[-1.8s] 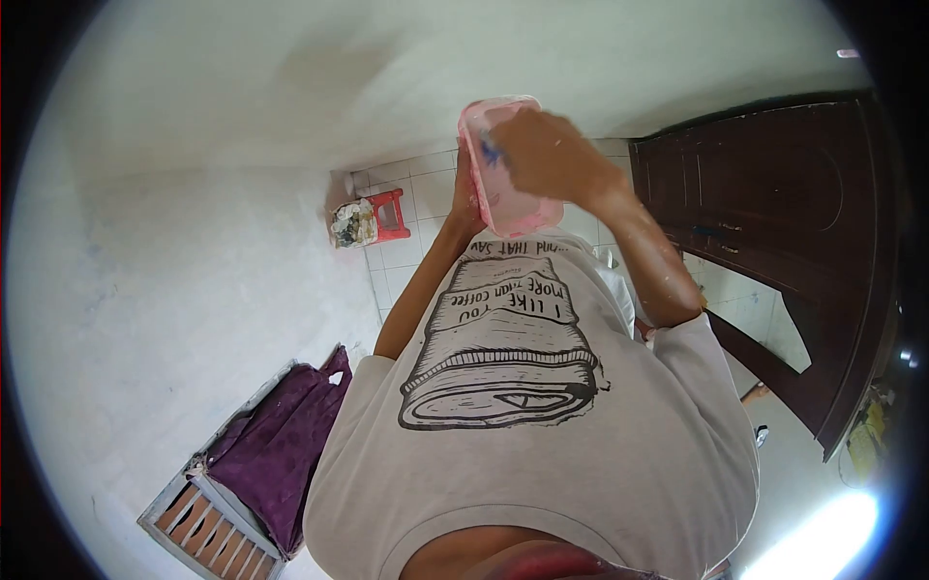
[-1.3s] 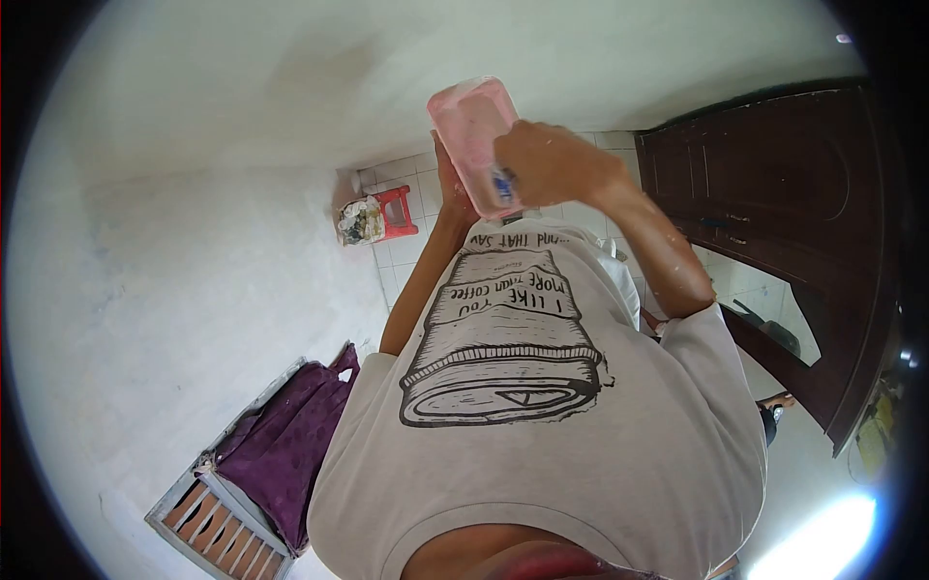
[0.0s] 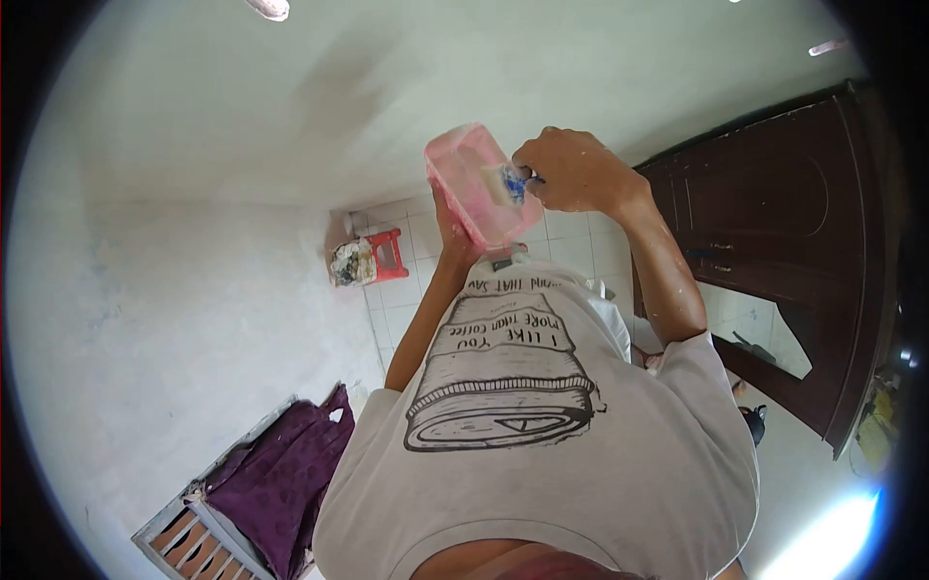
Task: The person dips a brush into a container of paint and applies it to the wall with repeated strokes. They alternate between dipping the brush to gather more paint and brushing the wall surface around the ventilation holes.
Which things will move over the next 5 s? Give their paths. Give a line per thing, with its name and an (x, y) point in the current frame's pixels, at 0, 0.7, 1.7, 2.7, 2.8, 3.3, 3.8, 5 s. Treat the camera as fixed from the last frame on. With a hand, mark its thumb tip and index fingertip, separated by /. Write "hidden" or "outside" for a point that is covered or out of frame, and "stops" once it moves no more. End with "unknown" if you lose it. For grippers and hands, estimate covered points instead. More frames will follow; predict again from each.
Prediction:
pink plastic paint container: (480, 187) (484, 188) (515, 199) (500, 211) (503, 211) (508, 210) (497, 197) (501, 206)
blue-handled paintbrush: (514, 181) (508, 214) (523, 202) (540, 201) (538, 207) (529, 217) (515, 223) (596, 161)
left hand: (431, 180)/(469, 154) (443, 174)/(489, 151) (475, 165)/(516, 164) (455, 193)/(487, 179) (457, 190)/(498, 175) (455, 180)/(501, 174) (452, 178)/(494, 167) (462, 192)/(494, 174)
right hand: (539, 186)/(542, 182) (528, 207)/(524, 197) (552, 207)/(540, 198) (577, 210)/(561, 203) (576, 213)/(562, 208) (568, 213)/(548, 211) (552, 221)/(523, 219) (617, 184)/(606, 169)

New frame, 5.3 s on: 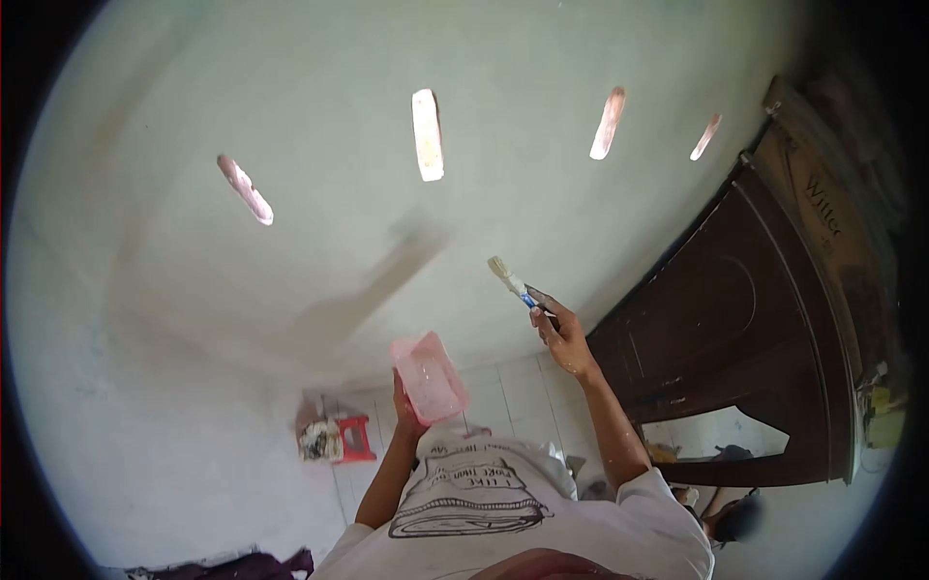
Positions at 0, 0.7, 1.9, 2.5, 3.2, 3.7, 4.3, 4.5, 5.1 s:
pink plastic paint container: (430, 377) (415, 384) (381, 396) (390, 388) (397, 396) (385, 402) (399, 391) stops
blue-handled paintbrush: (523, 294) (494, 21) (496, 209) (479, 187) (479, 54) (509, 44) (481, 239) (483, 119) (467, 171)
left hand: (395, 368)/(424, 353) (378, 373)/(410, 359) (346, 391)/(373, 370) (354, 382)/(383, 364) (362, 389)/(389, 373) (353, 395)/(379, 378) (366, 380)/(395, 368) (365, 382)/(394, 369) (362, 392)/(389, 375)
right hand: (533, 309)/(527, 289) (512, 65)/(508, 32) (498, 221)/(505, 206) (481, 213)/(483, 188) (482, 84)/(481, 57) (514, 65)/(526, 58) (492, 242)/(492, 225) (489, 132)/(498, 117) (480, 169)/(482, 157)

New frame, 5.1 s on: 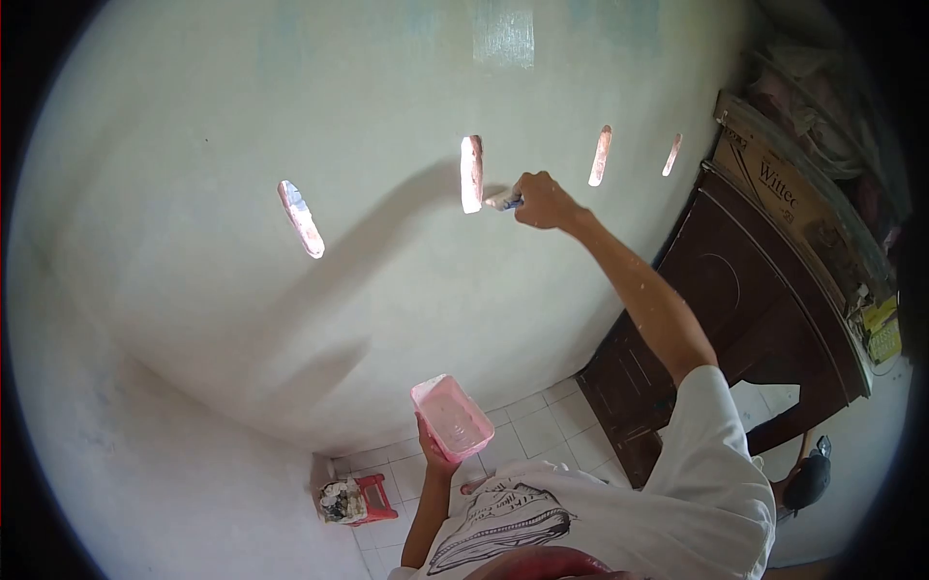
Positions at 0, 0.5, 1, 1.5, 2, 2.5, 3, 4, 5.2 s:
blue-handled paintbrush: (507, 200) (456, 50) (448, 0) (476, 77) (479, 182) (497, 66) (479, 114) (447, 214) hidden
right hand: (518, 197)/(516, 188) (469, 68)/(467, 60) (468, 20)/(470, 11) (492, 83)/(491, 78) (490, 163)/(489, 160) (514, 90)/(511, 76) (541, 11)/(543, 6) (465, 215)/(462, 197) outside

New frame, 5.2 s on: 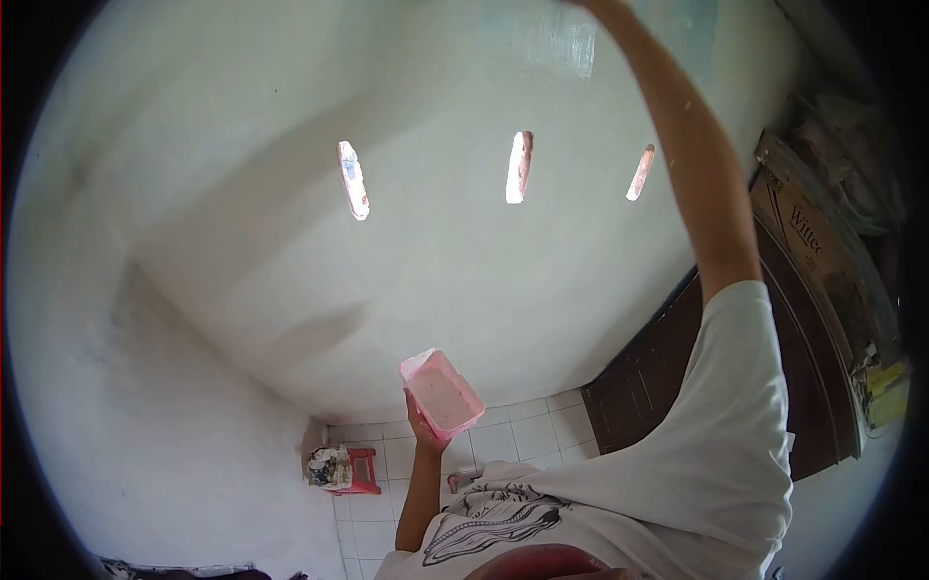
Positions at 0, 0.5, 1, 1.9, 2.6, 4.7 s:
pink plastic paint container: (441, 393) (441, 392) (439, 392) (456, 375) (471, 380) (455, 401)
blue-handled paintbrush: hidden (515, 125) (503, 235) (568, 208) (656, 48) hidden
left hand: (406, 391)/(430, 372) (405, 389)/(429, 370) (405, 390)/(430, 371) (425, 365)/(451, 353) (443, 373)/(464, 359) (423, 394)/(449, 380)
right hand: outside (520, 134)/(520, 129) (506, 250)/(505, 241) (574, 223)/(573, 212) (653, 20)/(651, 8) (621, 8)/(623, 11)

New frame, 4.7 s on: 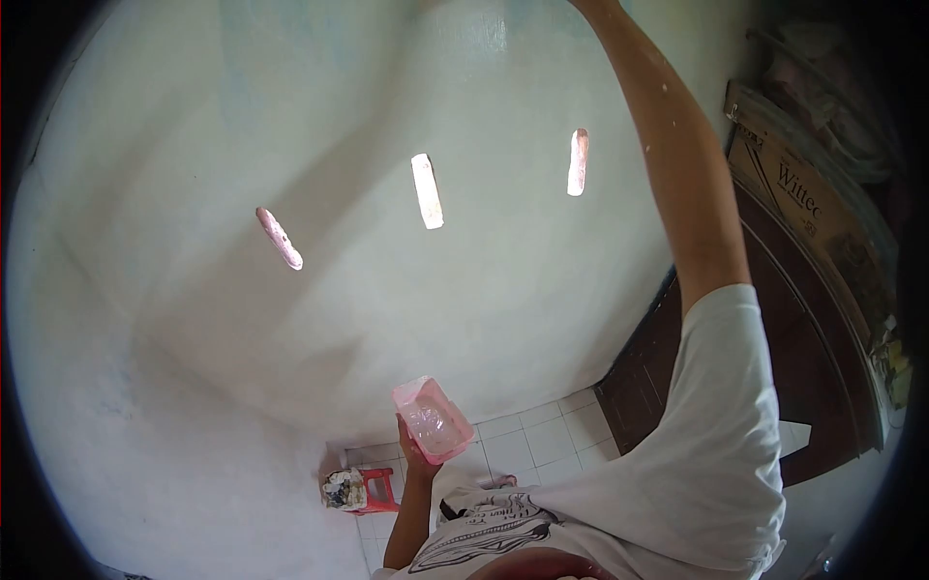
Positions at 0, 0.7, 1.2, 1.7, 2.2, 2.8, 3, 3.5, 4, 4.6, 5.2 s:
pink plastic paint container: (433, 420) (436, 415) (422, 419) (437, 417) (423, 419) (411, 411) (410, 407) (405, 406) (397, 409) (427, 396) (432, 409)
blue-handled paintbrush: hidden (529, 54) (527, 269) (537, 97) (508, 286) (508, 300) (512, 264) (503, 273) (527, 254) (520, 282) (505, 309)
left hand: (399, 415)/(425, 400) (403, 410)/(427, 396) (391, 418)/(412, 400) (403, 411)/(427, 396) (395, 412)/(417, 398) (380, 404)/(404, 390) (381, 400)/(406, 387) (377, 403)/(400, 387) (371, 405)/(393, 389) (399, 387)/(421, 374) (405, 407)/(424, 392)
right hand: outside (539, 66)/(542, 63) (535, 278)/(534, 269) (535, 103)/(537, 99) (516, 289)/(517, 284) (513, 304)/(513, 293) (520, 271)/(521, 266) (508, 287)/(507, 271) (529, 267)/(533, 256) (526, 287)/(525, 282) (507, 305)/(508, 301)

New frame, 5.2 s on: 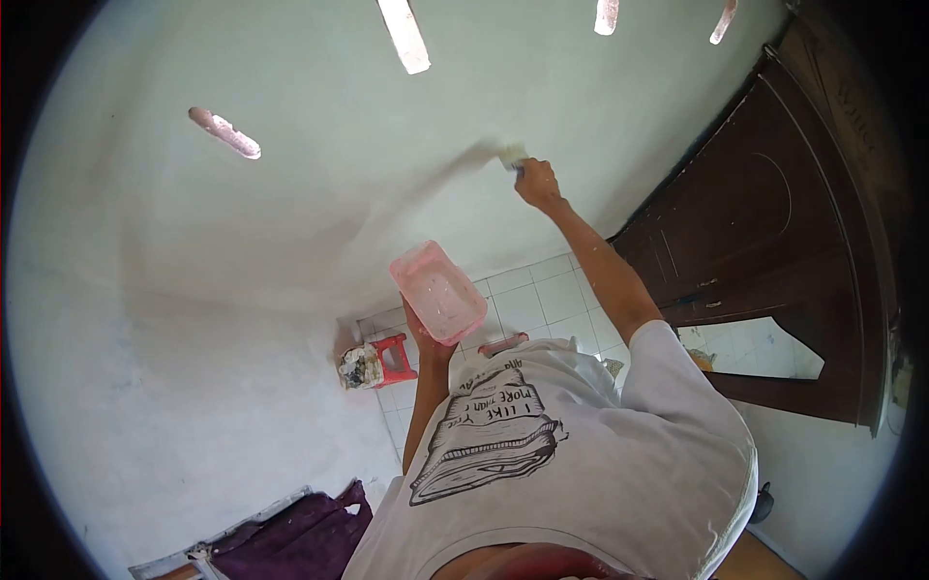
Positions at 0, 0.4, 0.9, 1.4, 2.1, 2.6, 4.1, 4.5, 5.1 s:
pink plastic paint container: (438, 293) (438, 301) (433, 307) (431, 304) (437, 304) (447, 297) (459, 286) (467, 278) (485, 263)
blue-handled paintbrush: (517, 162) (495, 60) (498, 72) (528, 157) (547, 154) (540, 117) hidden (575, 62) outside
left hand: (407, 296)/(427, 273) (406, 301)/(427, 278) (403, 310)/(421, 287) (403, 308)/(419, 286) (405, 306)/(423, 284) (422, 298)/(434, 275) (421, 288)/(446, 264) (441, 295)/(446, 257) (447, 261)/(471, 239)
right hand: (520, 158)/(521, 153) (503, 89)/(501, 71) (506, 90)/(506, 84) (535, 156)/(535, 146) (550, 155)/(551, 149) (543, 129)/(543, 123) unknown

